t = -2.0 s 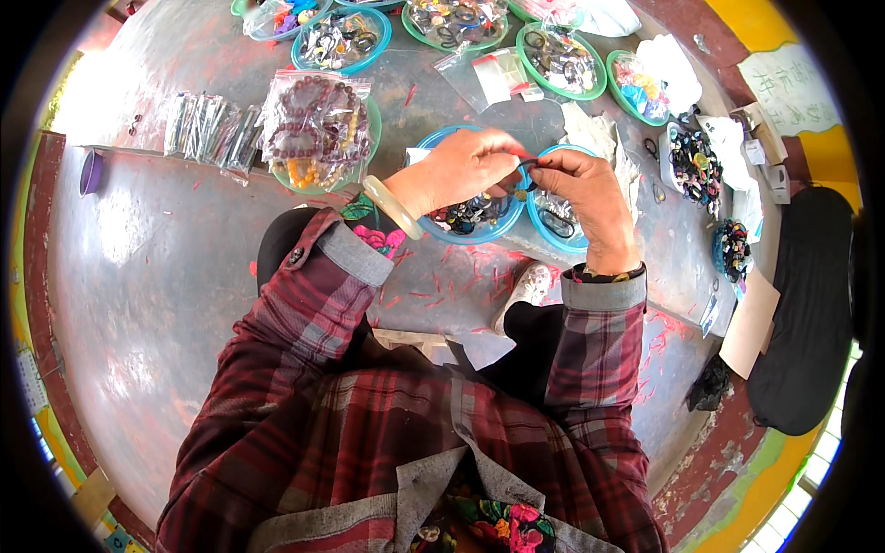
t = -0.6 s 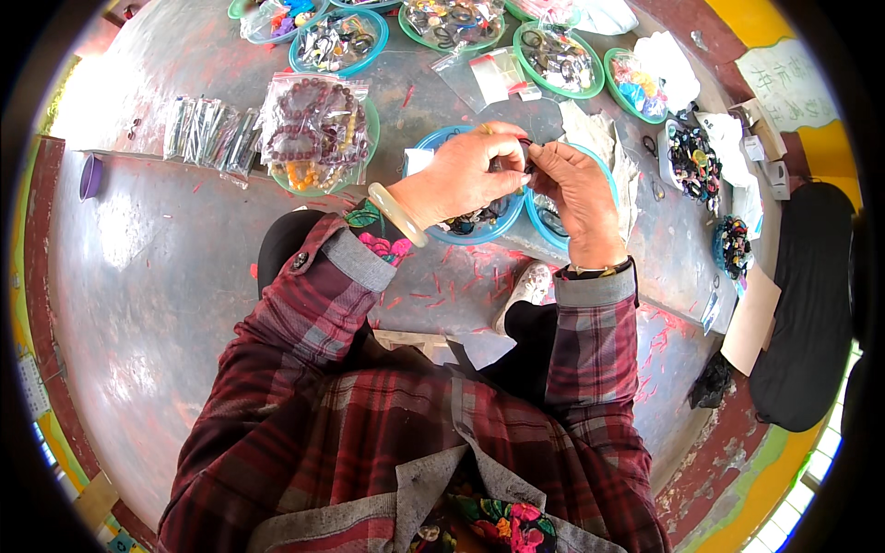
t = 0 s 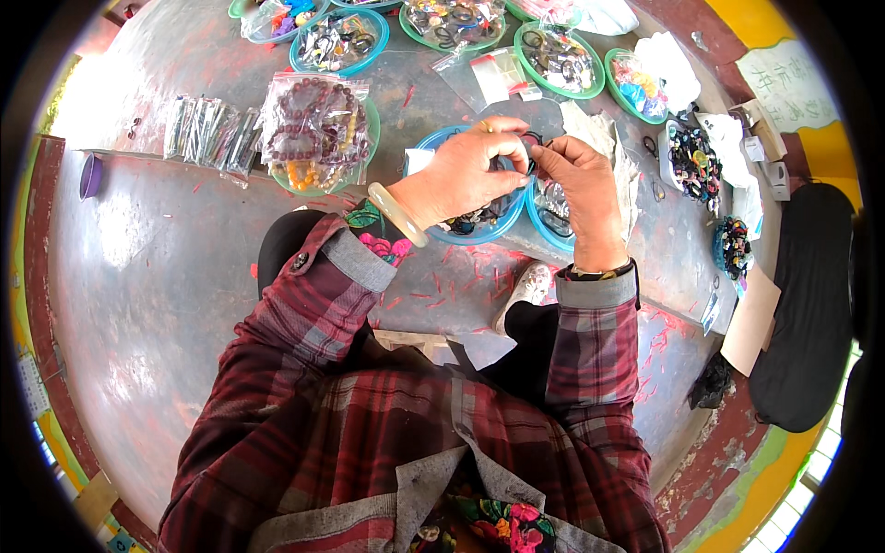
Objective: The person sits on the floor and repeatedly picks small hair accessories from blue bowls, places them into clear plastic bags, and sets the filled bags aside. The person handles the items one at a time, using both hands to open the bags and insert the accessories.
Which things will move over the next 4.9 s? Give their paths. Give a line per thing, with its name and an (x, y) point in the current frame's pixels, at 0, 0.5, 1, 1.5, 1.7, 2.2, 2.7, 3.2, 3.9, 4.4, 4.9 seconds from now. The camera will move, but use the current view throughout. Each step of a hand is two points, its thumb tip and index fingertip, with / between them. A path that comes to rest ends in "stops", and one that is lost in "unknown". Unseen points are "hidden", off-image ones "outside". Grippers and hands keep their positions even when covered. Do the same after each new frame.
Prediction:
black hair tie with green charm: (530, 155) (527, 158) (513, 166) (520, 167) (524, 167) (515, 160) (510, 159) (513, 161) (506, 164) hidden hidden
small clear plastic bag: (532, 145) (533, 145) (532, 146) (538, 143) (539, 141) (524, 128) (518, 127) (521, 127) (511, 145) hidden hidden
left hand: (521, 178)/(517, 170) (514, 141)/(521, 134) (507, 137)/(516, 137) (515, 136)/(521, 128) (518, 149)/(529, 143) (502, 133)/(512, 137) (490, 122)/(502, 122) (489, 121)/(505, 124) (507, 150)/(519, 143) (500, 159)/(515, 152) (499, 162)/(511, 155)
right hand: (536, 151)/(536, 156) (547, 160)/(548, 152) (554, 159)/(553, 146) (560, 138)/(555, 129) (564, 136)/(559, 121) (538, 141)/(531, 142) (540, 139)/(532, 143) (550, 137)/(544, 138) (526, 150)/(527, 139) (521, 155)/(523, 149) (521, 158)/(524, 154)

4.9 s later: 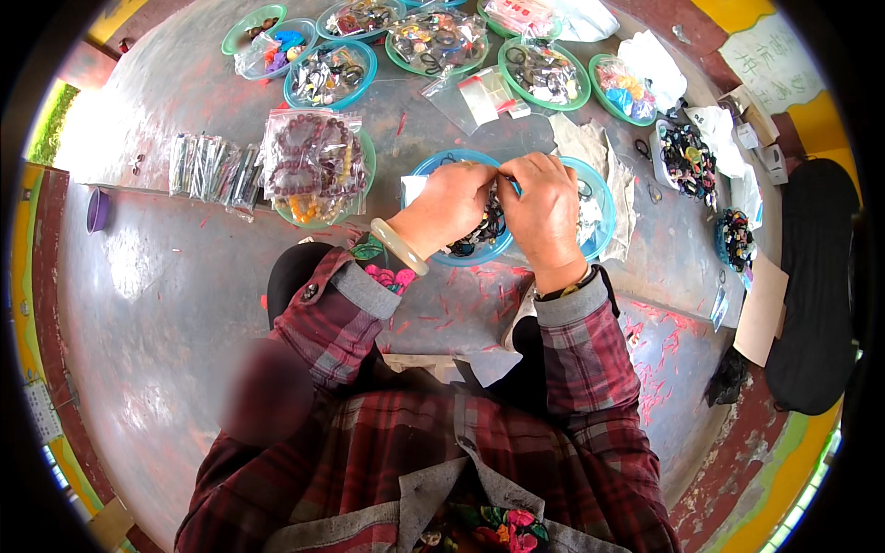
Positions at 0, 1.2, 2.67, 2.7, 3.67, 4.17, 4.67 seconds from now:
black hair tie with green charm: hidden hidden (499, 202) (502, 200) (504, 208) (502, 209) (514, 213)
left hand: (488, 183)/(499, 175) (492, 180)/(503, 167) (489, 166)/(502, 168) (490, 168)/(502, 169) (490, 174)/(501, 175) (497, 175)/(509, 177) (502, 171)/(516, 174)
right hand: (508, 177)/(510, 174) (508, 175)/(510, 168) (628, 360)/(629, 358) (625, 364)/(626, 362) (608, 396)/(611, 388) (621, 399)/(619, 392) (633, 263)/(627, 244)

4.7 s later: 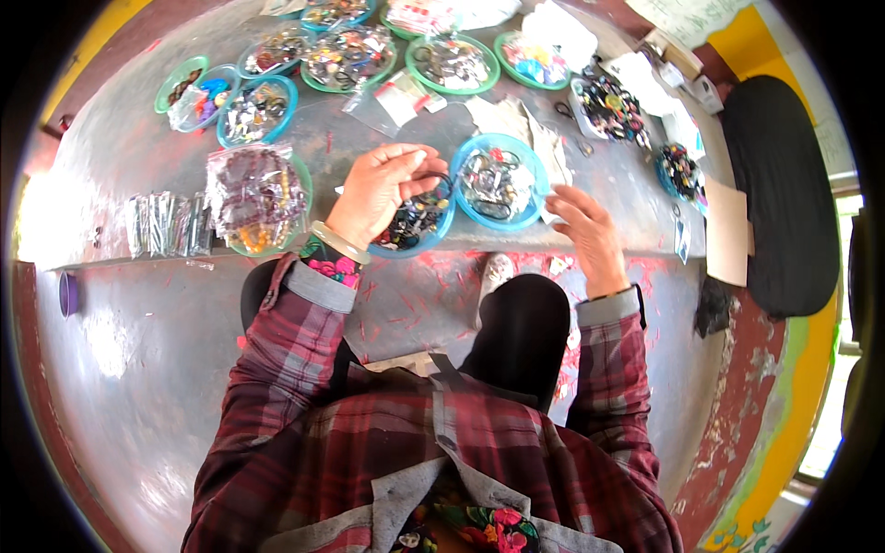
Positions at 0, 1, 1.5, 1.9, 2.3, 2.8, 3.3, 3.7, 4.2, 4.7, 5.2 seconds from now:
black hair tie with green charm: (436, 188) (419, 175) (422, 179) (418, 177) (420, 175) (413, 168) (416, 170) (419, 160) (419, 175) (442, 163) (422, 150)
small clear plastic bag: hidden (421, 159) (425, 154) (414, 156) (416, 155) (418, 146) (421, 151) (418, 143) (420, 162) (450, 155) (435, 148)
left hand: (414, 153)/(429, 153) (398, 148)/(410, 147) (397, 148)/(415, 149) (386, 147)/(409, 144) (392, 146)/(409, 143) (391, 143)/(403, 140) (396, 141)/(408, 141) (391, 138)/(404, 135) (408, 161)/(407, 157) (395, 156)/(401, 130) (409, 160)/(416, 150)
right hand: (564, 206)/(557, 192) (431, 147)/(429, 143) (439, 147)/(434, 137) (441, 155)/(428, 147) (444, 155)/(427, 148) (438, 138)/(431, 124) (431, 143)/(429, 143) (440, 137)/(437, 135) (427, 155)/(426, 149) (466, 125)/(456, 131) (463, 124)/(449, 133)

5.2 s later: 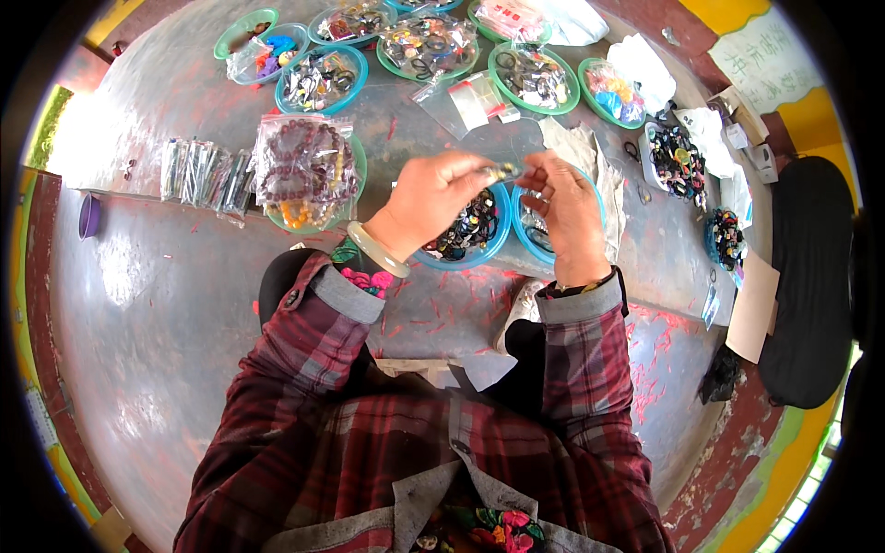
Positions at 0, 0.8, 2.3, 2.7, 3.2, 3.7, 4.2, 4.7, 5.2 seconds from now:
black hair tie with green charm: (501, 173) (488, 197) (477, 201) (489, 210) (484, 205) (477, 191) (483, 191) (489, 195) (480, 179)
small clear plastic bag: (514, 174) (496, 168) (487, 181) (494, 177) (482, 170) (479, 159) (483, 161) (488, 165) (473, 157)
left hand: (485, 181)/(495, 172) (481, 172)/(486, 175) (480, 173)/(485, 175) (479, 165)/(490, 173) (483, 169)/(491, 176) (474, 161)/(480, 167) (472, 156)/(479, 163) (486, 166)/(494, 171) (473, 152)/(480, 159)
right hand: (549, 156)/(530, 160) (506, 174)/(501, 171) (502, 162)/(496, 171) (513, 153)/(504, 170) (503, 158)/(502, 174) (511, 154)/(506, 166) (507, 162)/(502, 168) (510, 159)/(506, 171) (501, 164)/(497, 174)

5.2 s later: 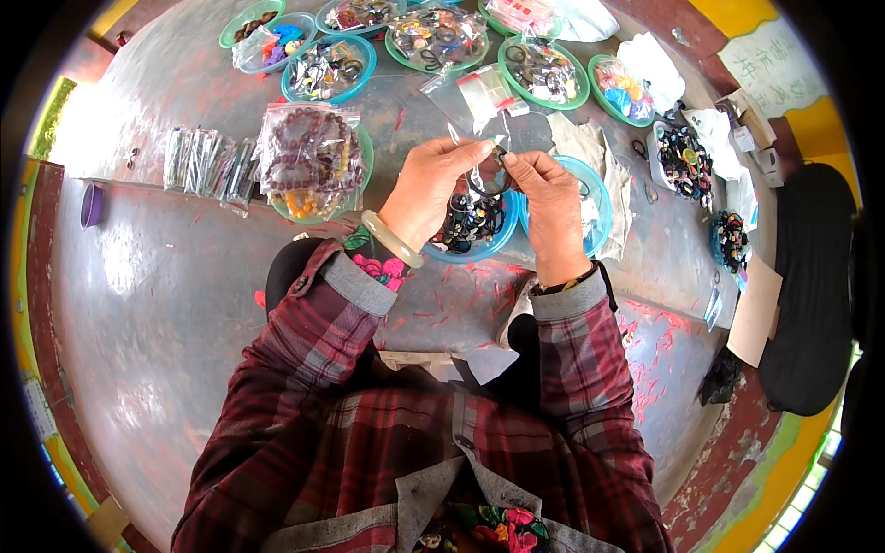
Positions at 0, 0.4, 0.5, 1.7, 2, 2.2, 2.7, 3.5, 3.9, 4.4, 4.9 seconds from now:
black hair tie with green charm: (489, 171) (488, 171) (487, 167) (492, 185) (503, 185) (506, 181) (501, 189) (503, 188) (504, 186) (483, 180) (484, 178)
small clear plastic bag: (483, 149) (490, 152) (493, 150) (500, 153) (511, 151) (517, 149) (507, 157) (512, 161) (510, 156) (499, 157) (491, 160)
left hand: (483, 145)/(489, 152) (478, 142)/(490, 150) (474, 139)/(485, 147) (496, 160)/(499, 166) (504, 174)/(508, 177) (500, 173)/(505, 181) (498, 157)/(503, 163) (494, 160)/(495, 168) (487, 144)/(489, 157) (475, 142)/(479, 154) (485, 147)/(487, 157)
right hand: (511, 157)/(506, 167) (516, 154)/(513, 168) (520, 152)/(517, 164) (535, 146)/(525, 150) (540, 153)/(532, 153) (548, 150)/(541, 151) (538, 150)/(530, 152) (545, 151)/(535, 150) (542, 149)/(531, 150) (536, 149)/(524, 154) (514, 156)/(508, 160)

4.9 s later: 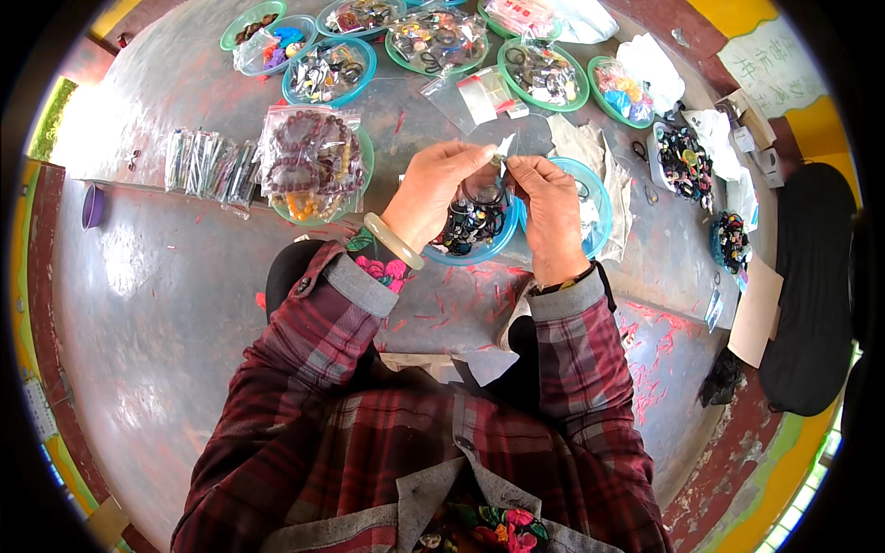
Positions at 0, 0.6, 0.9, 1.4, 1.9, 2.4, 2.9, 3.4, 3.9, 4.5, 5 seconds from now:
black hair tie with green charm: (484, 180) (474, 169) (479, 173) (508, 159) (513, 167) (522, 176) (529, 179) (526, 181) (517, 167) stops
small clear plastic bag: (491, 162) (479, 163) (482, 167) (508, 153) (514, 160) (521, 170) (527, 172) (526, 173) (518, 154) stops
left hand: (485, 149)/(488, 159) (465, 138)/(473, 145) (464, 140)/(471, 144) (462, 137)/(471, 141) (476, 149)/(485, 155) (486, 158)/(494, 164) (486, 152)/(501, 158) (498, 168)/(507, 171) (489, 162)/(495, 158) stops
right hand: (514, 158)/(509, 162) (496, 168)/(493, 171) (503, 170)/(501, 171) (535, 153)/(526, 155) (548, 151)/(538, 155) (546, 156)/(540, 153) (552, 161)/(550, 153) (549, 161)/(545, 147) (545, 160)/(541, 156) (547, 159)/(546, 160) (546, 153)/(543, 149)

